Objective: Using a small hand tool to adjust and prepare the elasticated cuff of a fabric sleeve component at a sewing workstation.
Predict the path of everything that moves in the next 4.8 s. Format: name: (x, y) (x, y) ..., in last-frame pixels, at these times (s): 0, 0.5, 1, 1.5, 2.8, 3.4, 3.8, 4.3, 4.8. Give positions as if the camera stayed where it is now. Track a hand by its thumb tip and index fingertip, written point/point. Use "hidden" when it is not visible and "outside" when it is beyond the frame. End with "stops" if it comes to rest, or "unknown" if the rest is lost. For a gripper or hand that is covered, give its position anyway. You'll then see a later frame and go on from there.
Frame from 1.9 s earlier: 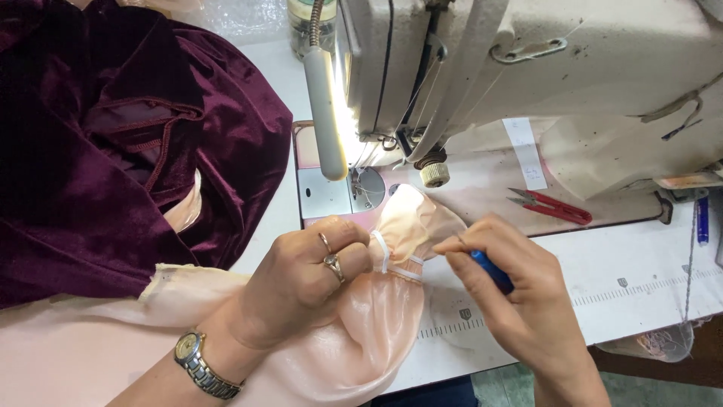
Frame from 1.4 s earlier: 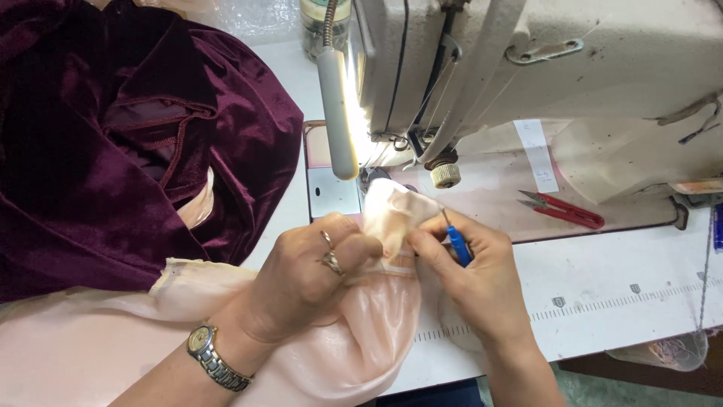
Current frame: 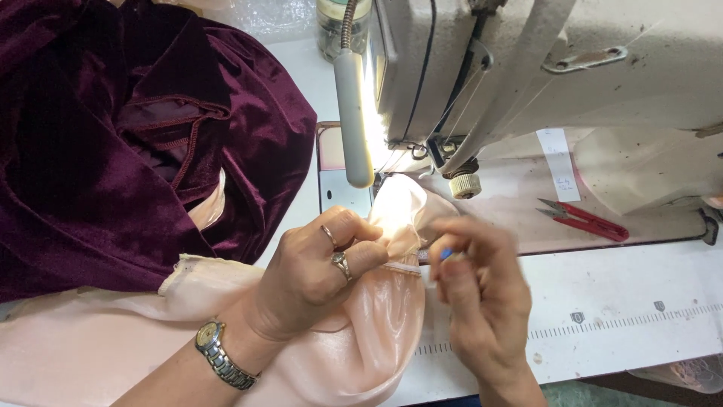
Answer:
peach fabric sleeve with elastic cuff: (378, 317) (376, 315) (377, 314) (375, 315) (379, 327) (378, 335) (355, 315) (382, 366) (379, 356)
blue-handled seam ripper: (446, 254) (444, 285) (446, 288) (444, 289) hidden (458, 297) (480, 285) (500, 272) (458, 300)
left hand: (384, 242)/(383, 250) (377, 245)/(371, 255) (380, 242)/(370, 257) (377, 241)/(366, 258) (376, 250)/(369, 269) (381, 252)/(381, 257) (332, 241)/(350, 233) (410, 278)/(411, 284) (390, 239)/(370, 274)
right hand: (441, 260)/(432, 234) (414, 263)/(396, 233) (413, 264)/(397, 234) (410, 265)/(395, 235) (441, 249)/(421, 240) (414, 280)/(420, 285) (456, 271)/(456, 277) (447, 269)/(443, 254) (423, 285)/(408, 253)

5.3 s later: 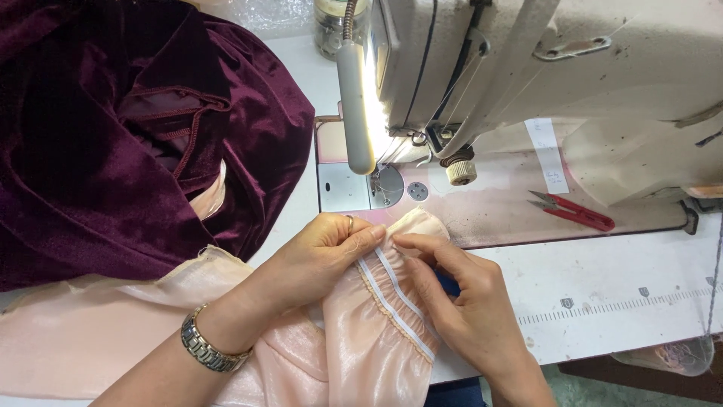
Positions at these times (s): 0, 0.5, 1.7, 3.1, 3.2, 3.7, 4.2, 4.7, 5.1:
blue-handled seam ripper: (446, 282) (454, 281) (487, 264) (473, 268) (456, 272) (450, 266) stops
left hand: (386, 232)/(374, 266) (387, 230)/(357, 262) (381, 235)/(381, 255) (389, 236)/(387, 240) (390, 235)/(386, 240) (381, 227)/(393, 242) (382, 228)/(390, 247) stops
right hand: (411, 263)/(395, 245) (422, 261)/(405, 243) (487, 231)/(474, 220) (432, 243)/(411, 226) (420, 247)/(398, 234) (413, 246)/(398, 236) (410, 248)/(399, 239) (407, 248)/(398, 243) (404, 249)/(400, 247)

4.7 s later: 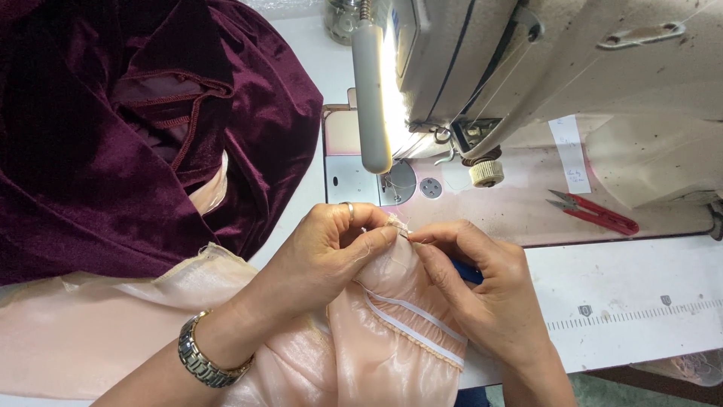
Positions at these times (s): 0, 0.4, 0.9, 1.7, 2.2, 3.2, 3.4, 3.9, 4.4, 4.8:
left hand: (396, 229)/(403, 249) (399, 233)/(405, 253) (403, 243)/(391, 269) (396, 228)/(381, 257) (398, 231)/(388, 262) (402, 235)/(388, 265) (404, 238)/(375, 266) (404, 240)/(375, 268) (402, 234)/(379, 265) (401, 233)/(380, 262)
right hand: (421, 251)/(411, 245) (418, 252)/(413, 250) (414, 254)/(417, 236) (430, 256)/(415, 242) (422, 259)/(409, 243) (420, 257)/(413, 244) (420, 257)/(416, 246) (451, 248)/(437, 248) (411, 263)/(426, 248) (440, 263)/(445, 276)

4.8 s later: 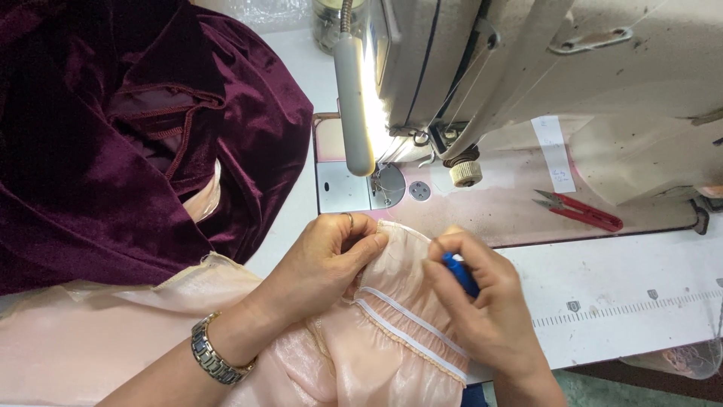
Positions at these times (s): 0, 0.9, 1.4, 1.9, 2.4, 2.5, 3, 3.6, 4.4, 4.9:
peach fabric sleeve with elastic cuff: (378, 350) (371, 353) (369, 357) (374, 346) (366, 347) (363, 347) (345, 348) (356, 353) (358, 353) (360, 344)
blue-handled seam ripper: (459, 272) (445, 281) (443, 279) (556, 243) (481, 245) (503, 233) (553, 214) stops
left hand: (389, 234)/(369, 263) (389, 235)/(370, 263) (387, 241)/(359, 269) (392, 244)/(394, 247) (393, 243)/(396, 247) (393, 243)/(395, 249) (389, 245)/(397, 251) (396, 255)/(390, 266) (396, 257)/(379, 277) (394, 258)/(402, 259)
right hand: (426, 262)/(432, 274) (400, 275)/(408, 270) (415, 264)/(419, 276) (523, 222)/(517, 225) (450, 223)/(427, 213) (470, 214)/(454, 207) (401, 305)/(392, 294) (396, 269)/(385, 255) (427, 255)/(426, 267) (447, 251)/(425, 253)

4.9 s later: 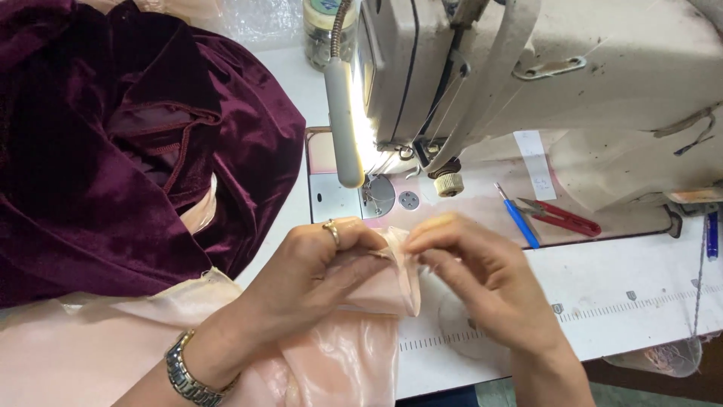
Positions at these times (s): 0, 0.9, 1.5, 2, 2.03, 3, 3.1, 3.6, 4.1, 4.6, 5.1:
peach fabric sleeve with elastic cuff: (350, 345) (352, 350) (352, 349) (355, 338) (356, 337) (352, 340) (352, 341) (352, 336) (344, 326) (336, 322) (338, 321)
blue-handled seam ripper: (519, 218) (519, 218) (519, 218) (519, 218) (519, 218) (519, 218) (519, 218) (519, 218) (499, 215) (387, 238) (400, 278)
left hand: (381, 261)/(389, 262) (369, 285)/(376, 290) (391, 288)/(374, 292) (379, 264)/(375, 270) (385, 268)/(381, 277) (382, 268)/(365, 284) (382, 266)/(360, 286) (367, 250)/(372, 265) (347, 229)/(352, 249) (340, 222)/(341, 243) (346, 221)/(340, 247)
right hand: (431, 254)/(411, 257) (424, 285)/(432, 295) (418, 280)/(419, 291) (497, 250)/(496, 256) (488, 255)/(486, 258) (430, 268)/(425, 273) (439, 265)/(439, 269) (469, 245)/(463, 247) (502, 228)/(501, 210) (404, 245)/(378, 247) (381, 261)/(367, 234)

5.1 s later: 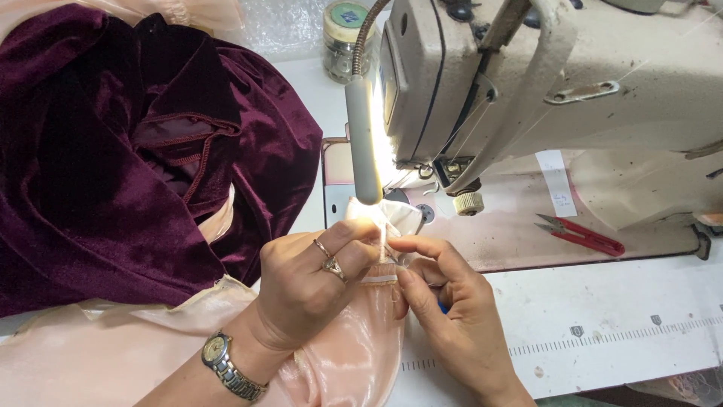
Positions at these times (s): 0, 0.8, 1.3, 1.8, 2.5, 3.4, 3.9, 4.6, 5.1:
peach fabric sleeve with elastic cuff: (359, 333) (363, 337) (363, 341) (361, 341) (362, 343) (373, 348) (370, 342) stops
blue-handled seam ripper: (438, 301) (432, 299) (425, 303) (421, 307) hidden hidden (439, 274) (453, 293) (450, 287)
left hand: (370, 233)/(363, 259) (372, 243)/(358, 260) (369, 247)/(355, 269) (368, 249)/(352, 273) (369, 250)/(354, 276) (395, 271)/(398, 277) (392, 244)/(386, 252) (386, 242)/(386, 259) (386, 242)/(388, 262)
right hand: (403, 273)/(389, 246) (398, 275)/(384, 243) (394, 275)/(382, 248) (390, 276)/(380, 250) (393, 274)/(381, 255) (412, 256)/(395, 265) (407, 261)/(406, 274) (414, 264)/(395, 246) (411, 264)/(393, 246)

